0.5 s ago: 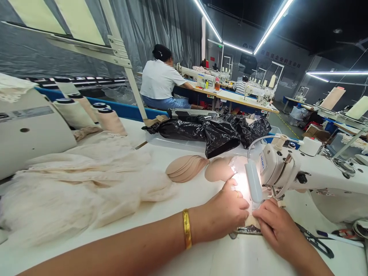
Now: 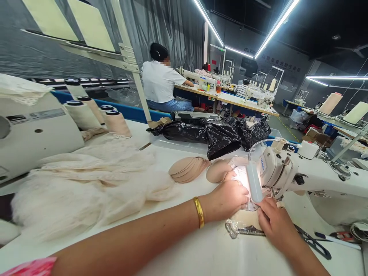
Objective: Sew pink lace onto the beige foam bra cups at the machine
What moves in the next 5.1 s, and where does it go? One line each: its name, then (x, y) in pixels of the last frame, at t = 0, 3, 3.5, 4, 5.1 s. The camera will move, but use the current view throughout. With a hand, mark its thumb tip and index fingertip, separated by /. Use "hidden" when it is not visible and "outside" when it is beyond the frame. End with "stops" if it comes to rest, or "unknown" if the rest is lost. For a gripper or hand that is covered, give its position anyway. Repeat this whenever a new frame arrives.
pale pink lace piece: hidden (166, 186) (189, 274) outside (218, 230)
pale pink lace piece: hidden (131, 200) outside outside (101, 255)
black scissors: (313, 242) (313, 242) (313, 242) (312, 240) (293, 239)
left hand: (243, 198)/(242, 204) (133, 209)/(128, 212) outside outside/(224, 271) unknown

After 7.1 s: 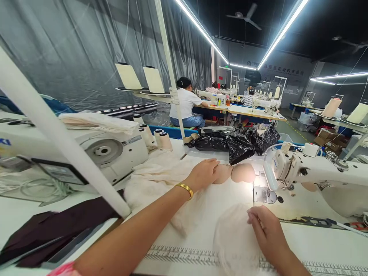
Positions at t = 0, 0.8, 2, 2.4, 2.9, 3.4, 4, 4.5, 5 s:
pale pink lace piece: (237, 236) (238, 242) (252, 209) (254, 215) (253, 208) (251, 196) (253, 191) (259, 197) (256, 232)
beige foam bra cup: (221, 173) (242, 215) (260, 201) (263, 205) (262, 201) (262, 193) (260, 187) (262, 196) (259, 233)
left hand: (213, 170)/(219, 169) (243, 219)/(248, 204) (255, 206)/(252, 211) (258, 206)/(258, 210) (258, 205)/(259, 210) (262, 201)/(265, 202) (261, 196)/(261, 196) (261, 219)/(265, 213) (255, 212)/(253, 205)
right hand: (253, 214)/(248, 216) (250, 216)/(249, 218) (273, 208)/(263, 209) (274, 209)/(265, 213) (275, 209)/(266, 210) (276, 205)/(268, 204) (275, 203)/(268, 202) (265, 201)/(264, 195) (263, 245)/(262, 217)

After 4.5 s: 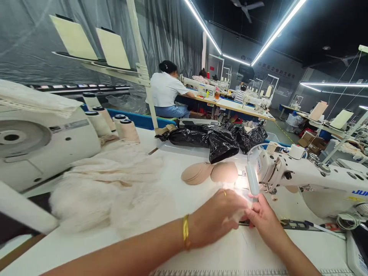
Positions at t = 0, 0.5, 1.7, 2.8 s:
pale pink lace piece: (240, 201) (230, 246) (232, 244) (242, 227)
beige foam bra cup: (243, 202) (235, 248) (234, 248) (246, 215)
left hand: (239, 230)/(244, 222) (232, 224)/(231, 214) (235, 219)/(240, 225) (232, 232)/(231, 238)
right hand: (246, 208)/(246, 200) (238, 264)/(241, 227) (255, 237)/(248, 227) (260, 212)/(250, 217)

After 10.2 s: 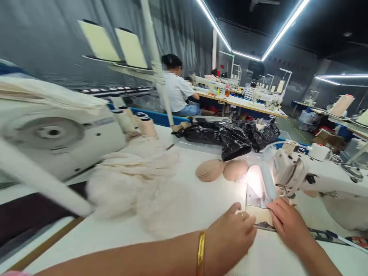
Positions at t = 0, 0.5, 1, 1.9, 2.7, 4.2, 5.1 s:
pale pink lace piece: (167, 209) (164, 228) (209, 267) (233, 235) (246, 226) (244, 197) (252, 186)
beige foam bra cup: hidden hidden (209, 173) (230, 177) (243, 211) (258, 205) (257, 190)
left hand: (250, 240)/(248, 236) (182, 247)/(187, 254) (216, 206)/(198, 220) (231, 173)/(230, 162) (231, 209)/(228, 206) (256, 215)/(251, 221) (258, 205)/(260, 206)
right hand: (277, 214)/(268, 212) (252, 244)/(244, 226) (239, 235)/(232, 247) (252, 211)/(249, 215) (266, 224)/(259, 226) (274, 218)/(260, 214) (272, 213)/(263, 209)

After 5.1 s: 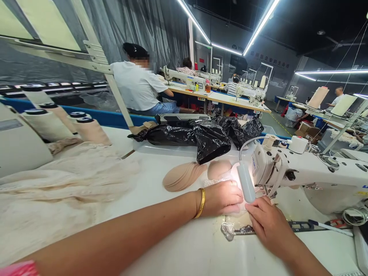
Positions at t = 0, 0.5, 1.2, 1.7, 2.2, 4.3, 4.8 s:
pale pink lace piece: (229, 192) (228, 190) (225, 201) outside (220, 257) (251, 245) (245, 232)
beige foam bra cup: (237, 193) (237, 191) (232, 205) outside (228, 258) (247, 223) (244, 212)
left hand: (239, 209)/(243, 208) (236, 205)/(238, 211) (238, 263)/(247, 242) outside/(236, 252) (213, 238)/(225, 222) (238, 244)/(237, 250) (235, 228)/(233, 233)
right hand: (255, 214)/(245, 212) (257, 214)/(246, 214) (244, 215)/(246, 204) (242, 255)/(237, 226) (236, 259)/(249, 213) (257, 212)/(249, 217) (263, 211)/(249, 212)

